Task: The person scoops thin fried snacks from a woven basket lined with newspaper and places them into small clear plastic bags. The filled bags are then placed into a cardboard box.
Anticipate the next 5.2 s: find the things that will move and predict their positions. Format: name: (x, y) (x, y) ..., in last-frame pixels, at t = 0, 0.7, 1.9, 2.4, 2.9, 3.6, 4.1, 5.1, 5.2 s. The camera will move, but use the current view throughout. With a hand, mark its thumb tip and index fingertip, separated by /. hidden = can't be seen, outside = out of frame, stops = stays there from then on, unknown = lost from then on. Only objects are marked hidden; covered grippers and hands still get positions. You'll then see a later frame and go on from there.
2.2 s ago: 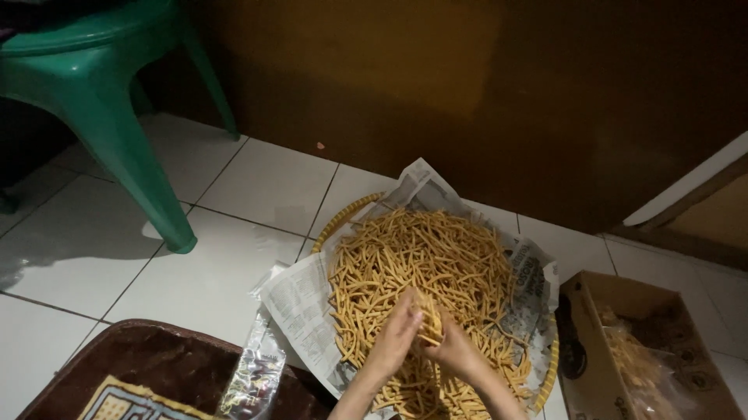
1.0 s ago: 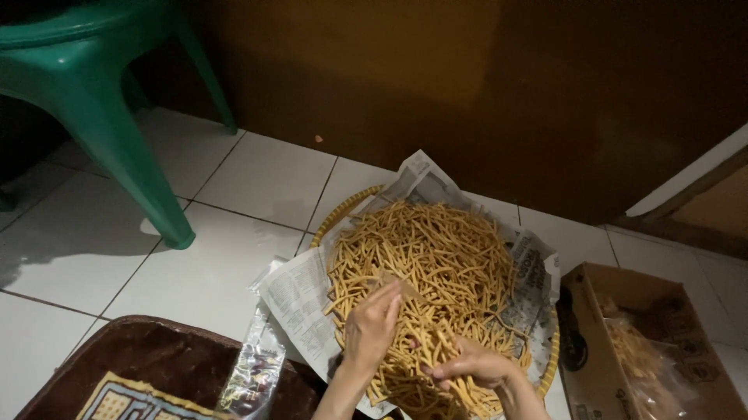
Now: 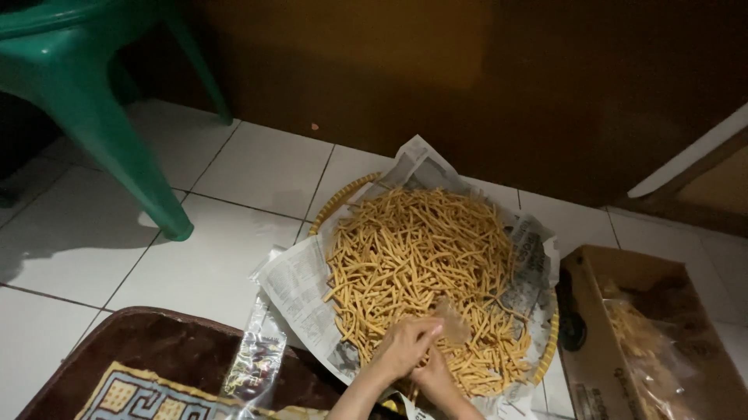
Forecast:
small clear plastic bag: (444, 320) (424, 293) (429, 292) (421, 292) (415, 287) (406, 274) (407, 279) stops
handful of fried snack sticks: (425, 354) (425, 348) (446, 335) (449, 344) (434, 341) (441, 332) (429, 321) stops
left hand: (441, 329)/(445, 324) (406, 292)/(415, 291) (416, 320)/(418, 288) (414, 294)/(423, 271) (416, 300)/(414, 280) (424, 304)/(434, 289) (402, 306)/(430, 283) (433, 315)/(436, 298) (430, 314)/(434, 298)
right hand: (405, 367)/(407, 338) (405, 332)/(410, 317) (425, 331)/(426, 308) (428, 345)/(428, 338) (414, 351)/(411, 341) (422, 327)/(432, 300) (416, 345)/(433, 286) (435, 344)/(439, 308) (439, 343)/(438, 298)

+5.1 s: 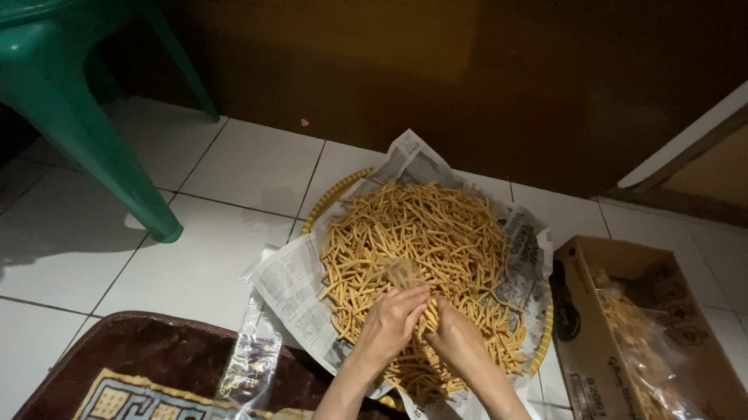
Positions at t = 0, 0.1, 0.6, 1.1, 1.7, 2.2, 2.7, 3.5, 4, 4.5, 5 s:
left hand: (428, 309)/(432, 293) (426, 309)/(430, 292) (412, 314)/(433, 294) (422, 312)/(437, 299) (424, 309)/(436, 302) (416, 318)/(437, 300) (415, 315)/(434, 292) (418, 312)/(434, 295) (430, 327)/(448, 305) (424, 315)/(443, 299) (426, 315)/(440, 297)
right hand: (432, 338)/(435, 302) (435, 338)/(434, 292) (433, 327)/(441, 284) (423, 330)/(425, 298) (423, 334)/(425, 303) (423, 331)/(421, 305) (418, 328)/(427, 300) (414, 326)/(418, 298) (425, 331)/(418, 302) (428, 315)/(420, 299) (430, 319)/(417, 303)

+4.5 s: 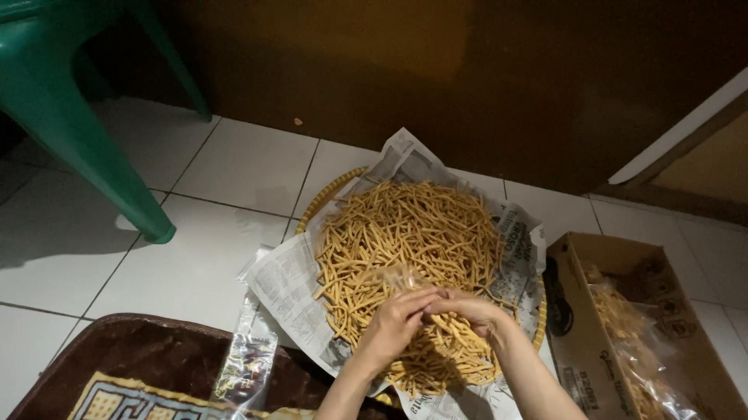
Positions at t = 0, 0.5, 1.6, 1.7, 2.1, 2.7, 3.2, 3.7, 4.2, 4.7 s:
small clear plastic bag: (404, 282) (400, 279) (412, 297) (412, 296) (413, 293) (408, 293) (406, 288) (407, 291) (395, 295) (418, 299)
left hand: (420, 310)/(438, 294) (423, 310)/(436, 292) (405, 289)/(412, 268) (401, 287)/(407, 267) (396, 288)/(403, 265) (396, 289)/(402, 269) (397, 288)/(401, 267) (400, 287)/(405, 265) (396, 281)/(399, 261) (385, 269)/(392, 260)
right hand: (424, 311)/(416, 295) (427, 315)/(413, 300) (440, 288)/(432, 289) (440, 297)/(429, 284) (433, 291)/(431, 273) (424, 281)/(415, 281) (424, 255)/(421, 247) (414, 279)/(417, 271) (391, 296)/(394, 291) (433, 279)/(442, 291)

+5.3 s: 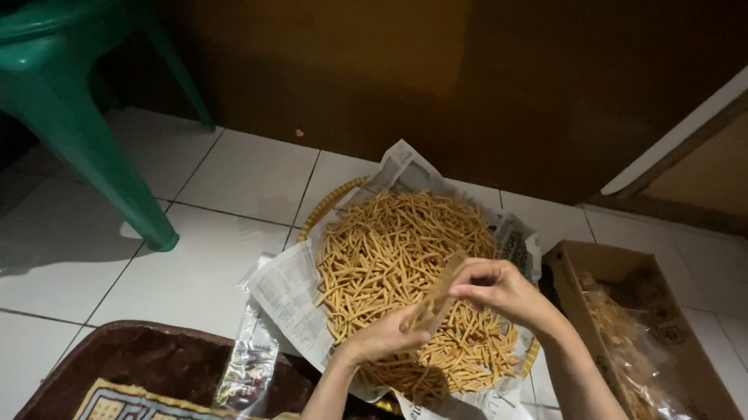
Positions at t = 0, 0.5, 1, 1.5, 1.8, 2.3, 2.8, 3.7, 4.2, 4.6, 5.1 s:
small clear plastic bag: (434, 301) (447, 316) (447, 317) (457, 321) (444, 328) (432, 317) (427, 305) (424, 282) (428, 283) (442, 301) (450, 310)
few long fried snack sticks: hidden hidden hidden hidden hidden hidden hidden hidden (491, 317) (530, 297) (505, 291)
left hand: (430, 335)/(438, 301) (425, 353)/(432, 322) (417, 352)/(428, 326) (430, 360)/(438, 330) (425, 356)/(427, 335) (431, 355)/(434, 322) (442, 346)/(425, 319) (432, 328)/(412, 310) (434, 325)/(413, 292) (432, 339)/(435, 318) (427, 339)/(435, 314)
right hand: (453, 293)/(451, 299) (476, 291)/(466, 297) (474, 308)/(477, 318) (487, 293)/(479, 292) (456, 313)/(452, 315) (439, 290)/(431, 304) (446, 277)/(439, 283) (468, 332)/(468, 326) (492, 314)/(490, 315) (541, 295)/(529, 294) (516, 289)/(507, 285)

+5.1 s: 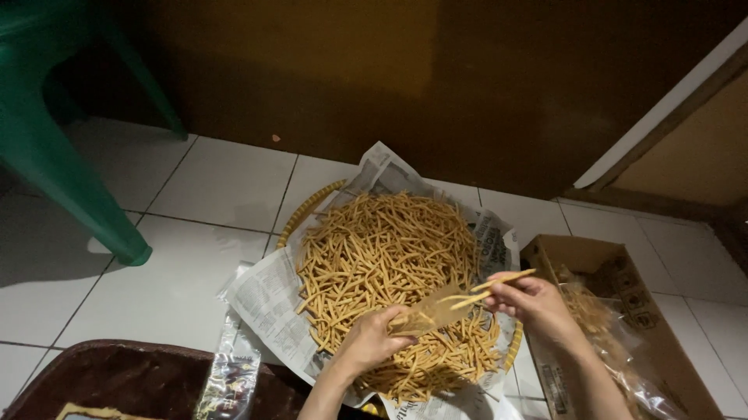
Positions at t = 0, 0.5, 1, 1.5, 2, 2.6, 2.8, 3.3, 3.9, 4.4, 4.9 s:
small clear plastic bag: (432, 310) (426, 320) (427, 326) (421, 323) (413, 332) (405, 338) (410, 333) (420, 323) (414, 344) (403, 354) (407, 336)
few long fried snack sticks: (485, 289) (435, 316) hidden hidden hidden hidden hidden hidden hidden hidden hidden
left hand: (410, 340)/(417, 315) (411, 344)/(417, 320) (420, 353)/(420, 324) (421, 358)/(412, 318) (423, 356)/(410, 319) (429, 343)/(418, 313) (426, 344)/(422, 325) (424, 348)/(424, 330) (426, 361)/(429, 339) (426, 349)/(425, 332) (422, 356)/(425, 332)
right hand: (495, 287)/(486, 283) (440, 323)/(433, 323) (444, 314)/(429, 315) (437, 304)/(424, 298) (416, 309)/(406, 316) (410, 305)/(403, 306) (424, 313)/(420, 318) (436, 311)/(436, 301) (431, 322)/(426, 334) (409, 321)/(405, 327) (433, 295)/(425, 304)

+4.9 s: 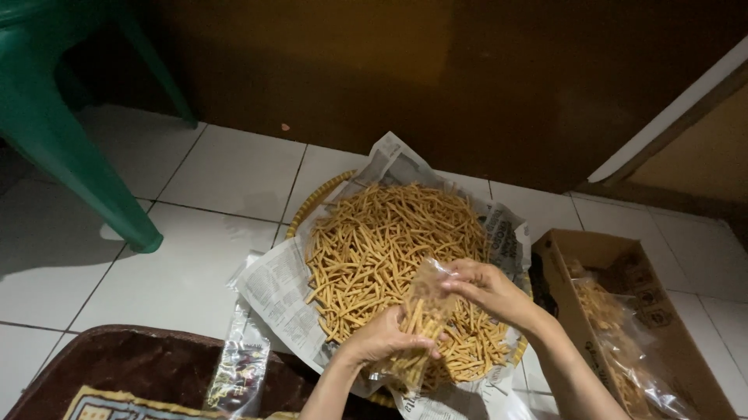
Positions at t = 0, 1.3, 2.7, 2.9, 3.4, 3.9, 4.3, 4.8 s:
small clear plastic bag: (418, 325) (429, 317) (422, 319) (420, 336) (604, 293) (605, 302) stops
left hand: (436, 346)/(437, 322) (439, 350)/(434, 315) (436, 342)/(432, 312) (438, 340)/(441, 311) (408, 306)/(415, 304) (401, 297)/(406, 291) (397, 299)/(404, 293) (403, 327)/(414, 319)
right hand: (446, 286)/(438, 294) (455, 295)/(447, 298) (446, 295)/(457, 294) (437, 296)/(430, 301) (683, 305)/(648, 316) (560, 342)/(544, 337) (523, 373)/(523, 371) (515, 368)/(514, 362)

